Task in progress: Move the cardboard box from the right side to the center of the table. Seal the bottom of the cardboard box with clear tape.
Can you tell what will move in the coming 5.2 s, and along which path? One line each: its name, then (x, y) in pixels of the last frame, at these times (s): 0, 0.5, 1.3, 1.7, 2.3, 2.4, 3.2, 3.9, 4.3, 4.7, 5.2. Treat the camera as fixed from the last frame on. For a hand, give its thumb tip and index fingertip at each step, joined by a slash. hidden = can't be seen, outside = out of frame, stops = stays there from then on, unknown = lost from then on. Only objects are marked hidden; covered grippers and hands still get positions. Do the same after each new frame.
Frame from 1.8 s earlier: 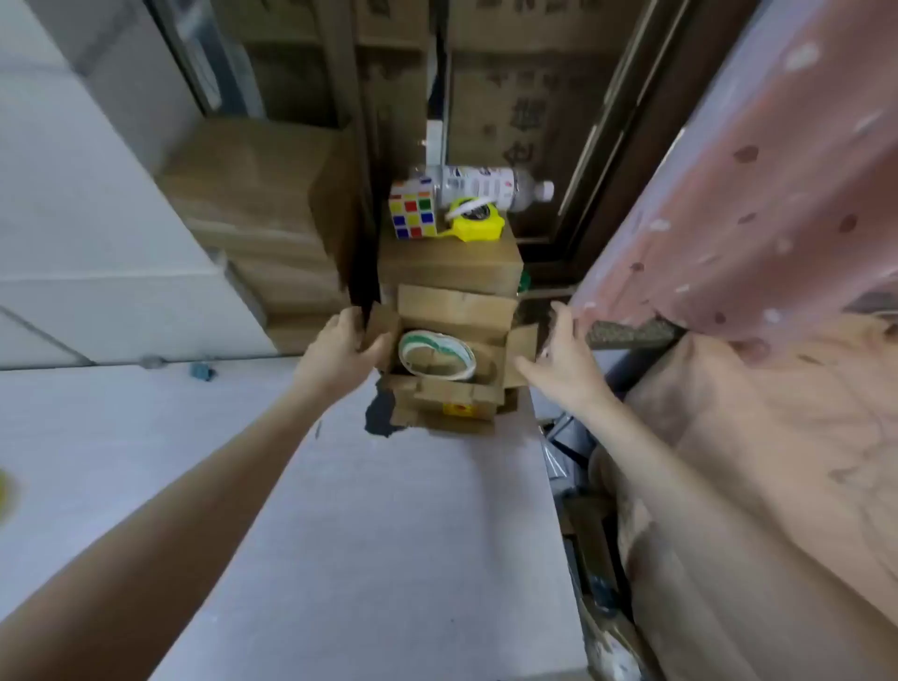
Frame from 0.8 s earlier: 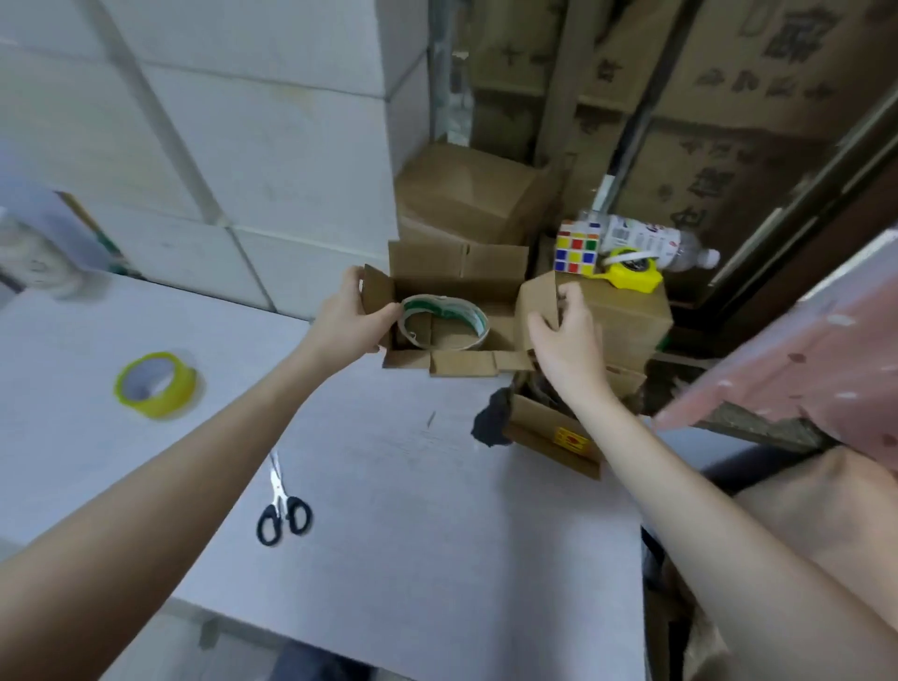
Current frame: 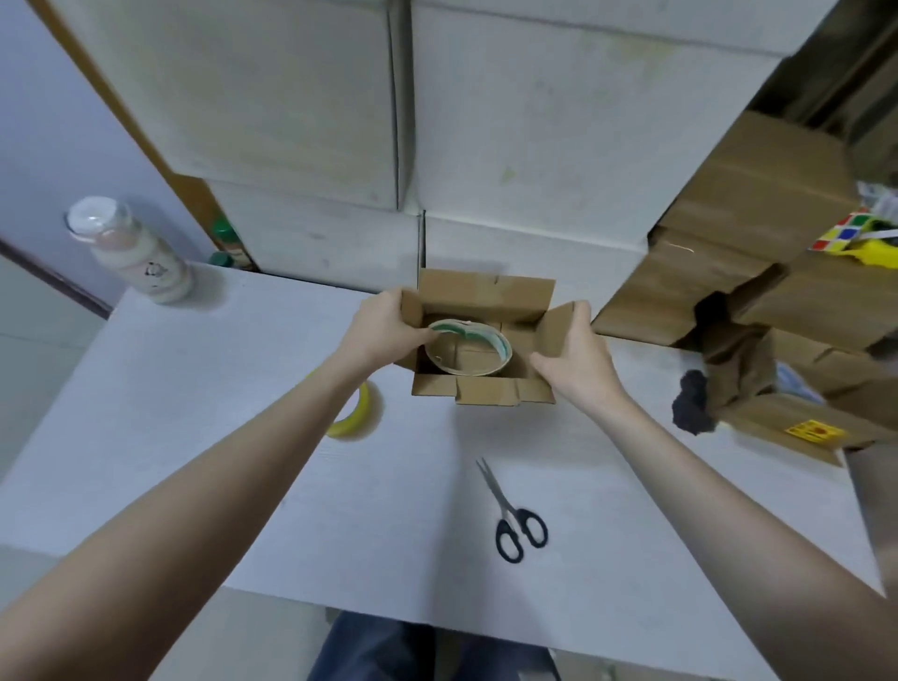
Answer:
small open cardboard box: (484, 341) (406, 314) (242, 357) (283, 381) (291, 385) stops
yellow tape roll: (347, 407) (347, 407) (351, 400) (397, 348) (337, 300) (315, 293) (143, 214) (91, 131) (70, 131) (104, 126) (142, 162)
left hand: (436, 328)/(423, 312) (342, 311)/(331, 298) (204, 355)/(205, 334) (252, 362)/(247, 345) (298, 278)/(303, 251) (292, 290)/(292, 241) (66, 246)/(45, 158) outside outside outside outside
right hand: (531, 350)/(562, 316) (505, 281)/(500, 293) (332, 421)/(340, 416) (387, 363)/(390, 356) (335, 333)/(333, 327) (317, 328)/(310, 320) (77, 255)/(47, 200) outside outside outside outside

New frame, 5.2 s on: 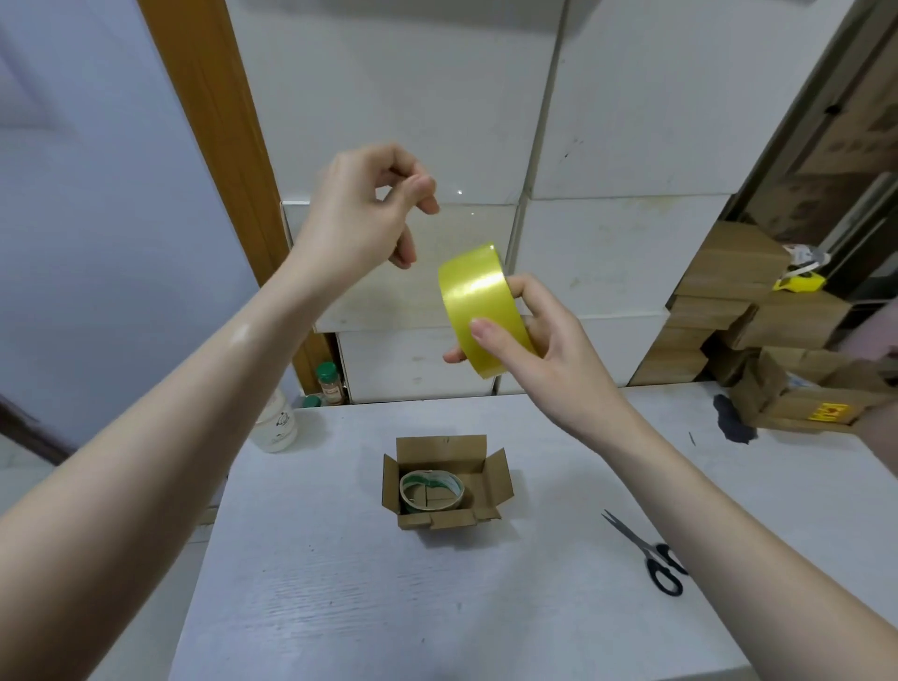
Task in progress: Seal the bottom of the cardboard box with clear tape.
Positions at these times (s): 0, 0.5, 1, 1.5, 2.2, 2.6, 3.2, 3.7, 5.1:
yellow tape roll: (484, 310) (456, 402) (453, 454) (472, 467) (474, 522) (462, 557) (442, 604) (432, 588) (426, 574)
left hand: (424, 171)/(427, 190) (483, 321)/(479, 327) (457, 369)/(456, 380) (440, 368)/(436, 404) (453, 483)/(443, 476) (436, 488)/(427, 500) (427, 496)/(416, 506) (431, 495)/(423, 492) (402, 483)/(418, 485)
right hand: (472, 321)/(479, 313) (517, 330)/(491, 329) (451, 382)/(434, 398) (446, 421)/(441, 429) (460, 476)/(457, 480) (432, 515)/(443, 507) (421, 553)/(422, 562) (420, 541)/(422, 541) (420, 534)/(425, 527)

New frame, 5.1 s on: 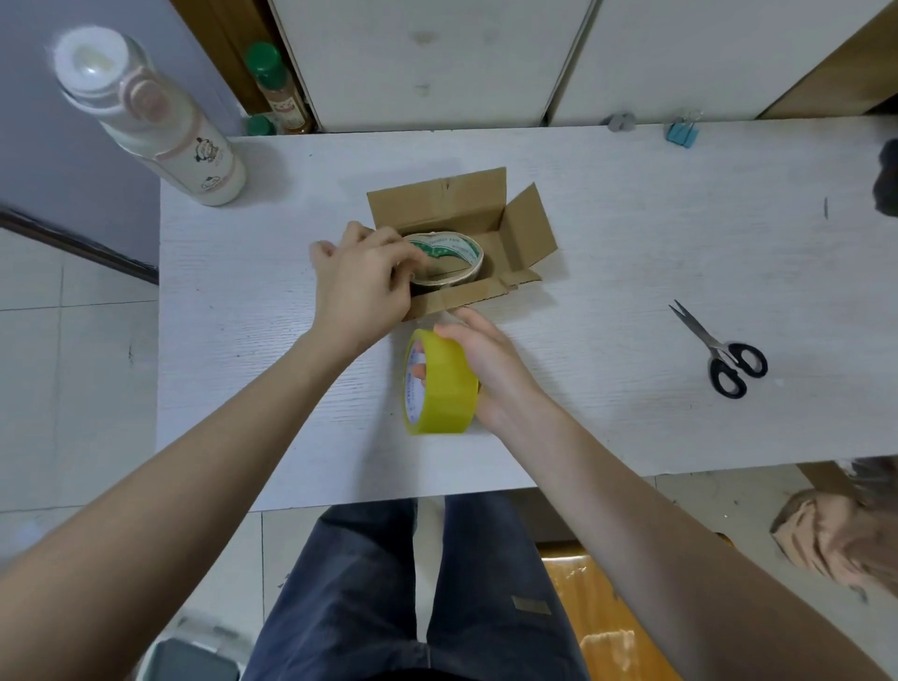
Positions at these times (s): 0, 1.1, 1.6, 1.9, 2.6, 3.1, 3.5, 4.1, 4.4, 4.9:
small open cardboard box: (452, 246) (436, 238) (430, 239) (433, 252) (428, 247) (439, 233) (461, 209) (457, 187) (463, 183) (460, 180)
yellow tape roll: (441, 382) (452, 347) (437, 346) (440, 361) (445, 353) (450, 345) (440, 310) (448, 298) (443, 321) (445, 323)
left hand: (405, 259)/(429, 263) (419, 288)/(443, 271) (408, 279)/(437, 281) (437, 285)/(441, 295) (434, 280)/(418, 311) (439, 269)/(424, 286) (436, 238)/(431, 244) (440, 220)/(416, 237) (439, 212)/(422, 229) (443, 265)/(458, 247)
right hand: (433, 331)/(439, 325) (433, 296)/(440, 301) (424, 270)/(427, 295) (428, 288)/(426, 312) (434, 314)/(429, 336) (433, 291)/(429, 314) (427, 277)/(423, 293) (435, 262)/(428, 285) (425, 273)/(420, 306) (464, 259)/(463, 294)

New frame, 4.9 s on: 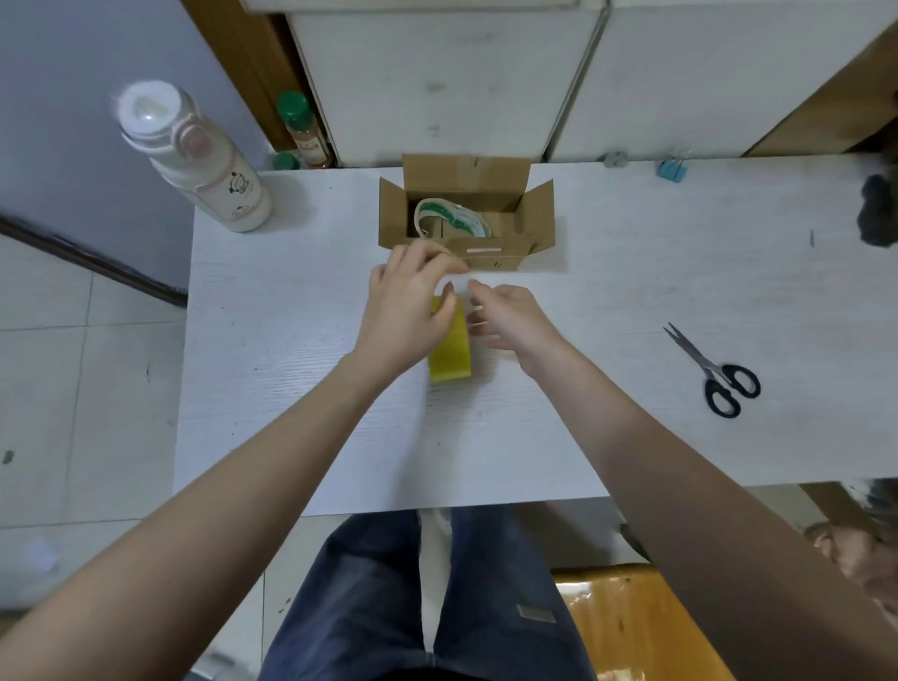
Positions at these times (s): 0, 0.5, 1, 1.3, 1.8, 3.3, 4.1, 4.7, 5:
yellow tape roll: (449, 338) (449, 338) (449, 338) (449, 338) (449, 338) (438, 318) (428, 298) stops
black-handled scissors: (714, 372) (714, 372) (715, 369) (711, 366) (566, 220) (476, 218) (496, 256) (483, 245) (490, 241)
left hand: (448, 286)/(461, 270) (613, 351)/(631, 292) (638, 370)/(657, 319) (623, 357)/(640, 304) (478, 253)/(479, 222) (438, 266)/(430, 230) (430, 250)/(426, 210) stops
right hand: (467, 281)/(466, 313) (697, 373)/(701, 347) (725, 390)/(737, 375) (706, 385)/(731, 400) (571, 259)/(571, 262) (448, 233)/(477, 241) (485, 262)/(533, 289) (472, 250)/(520, 276) (483, 256)/(521, 266)

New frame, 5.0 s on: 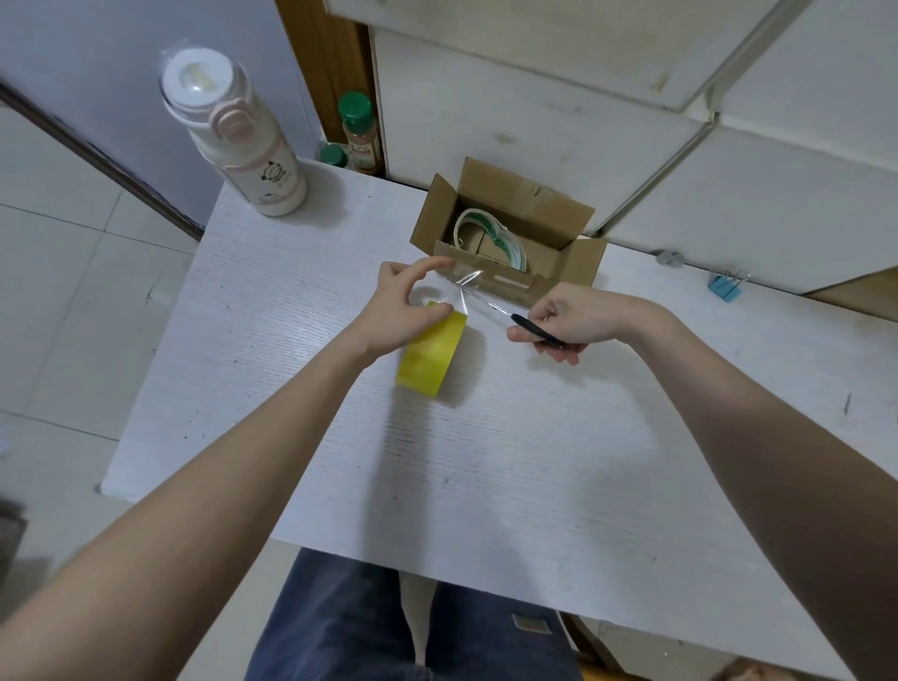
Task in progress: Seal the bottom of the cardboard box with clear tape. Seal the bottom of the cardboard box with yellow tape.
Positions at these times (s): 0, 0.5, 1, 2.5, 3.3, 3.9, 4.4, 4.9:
small open cardboard box: (509, 236) (509, 236) (509, 236) (526, 228) (525, 241) (521, 237) (524, 235) (531, 262)
yellow tape roll: (431, 350) (429, 349) (429, 352) (414, 330) (409, 340) (409, 340) (409, 340) (364, 332)
black-handled scissors: (512, 317) (508, 333) (530, 371) (522, 373) stops
left hand: (447, 301)/(455, 259) (446, 301)/(458, 259) (446, 299)/(462, 261) (427, 301)/(407, 286) (482, 277)/(472, 255) (472, 265)/(464, 261) (427, 231)/(422, 229) (332, 254)/(366, 276)
right hand: (500, 329)/(536, 350) (491, 334)/(537, 372) (557, 383)/(550, 361) (480, 266)/(507, 275) (495, 276)/(498, 278) (502, 280)/(497, 268) (475, 258)/(489, 230) (423, 321)/(412, 308)

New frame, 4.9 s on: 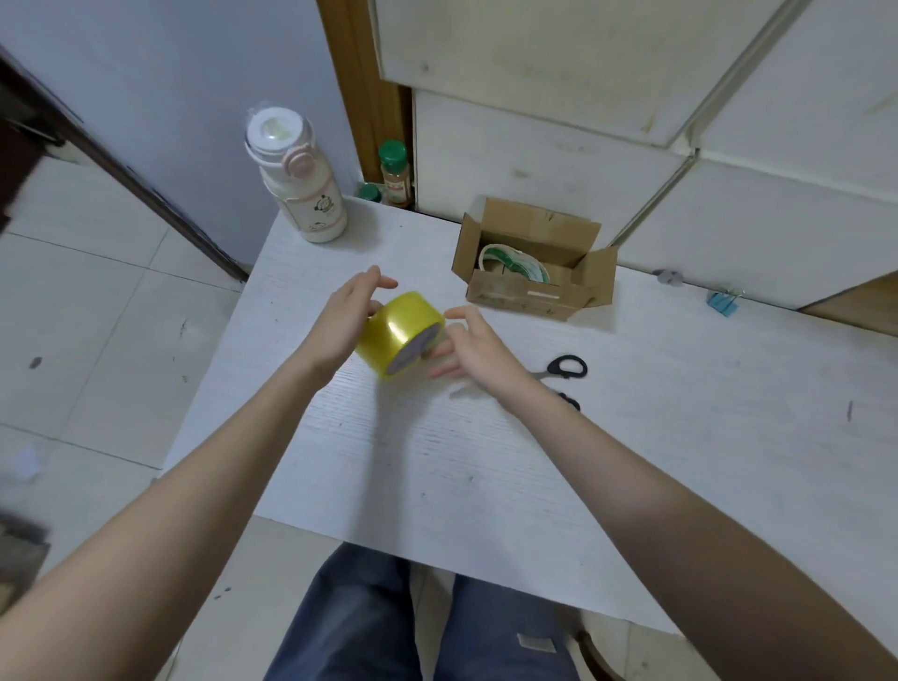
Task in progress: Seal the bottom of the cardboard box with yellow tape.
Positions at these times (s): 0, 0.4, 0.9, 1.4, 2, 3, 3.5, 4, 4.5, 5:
yellow tape roll: (401, 333) (491, 259) (591, 136) (679, 23) (656, 74) (655, 226) (606, 309) (554, 361) (544, 357) (550, 373)
left hand: (378, 265)/(404, 285) (511, 276)/(524, 207) (612, 234)/(620, 53) (649, 115)/outside outside (689, 60)/(705, 76) (610, 181)/(616, 188) (568, 226)/(569, 229) (560, 246)/(560, 249) (552, 270)/(554, 274)
right hand: (452, 325)/(441, 316) (546, 202)/(525, 181) (651, 82)/(668, 6) (696, 82)/outside (649, 103)/outside (667, 155)/(730, 77) (609, 256)/(626, 224) (561, 294)/(593, 301) (548, 304)/(581, 271) (552, 326)/(574, 311)

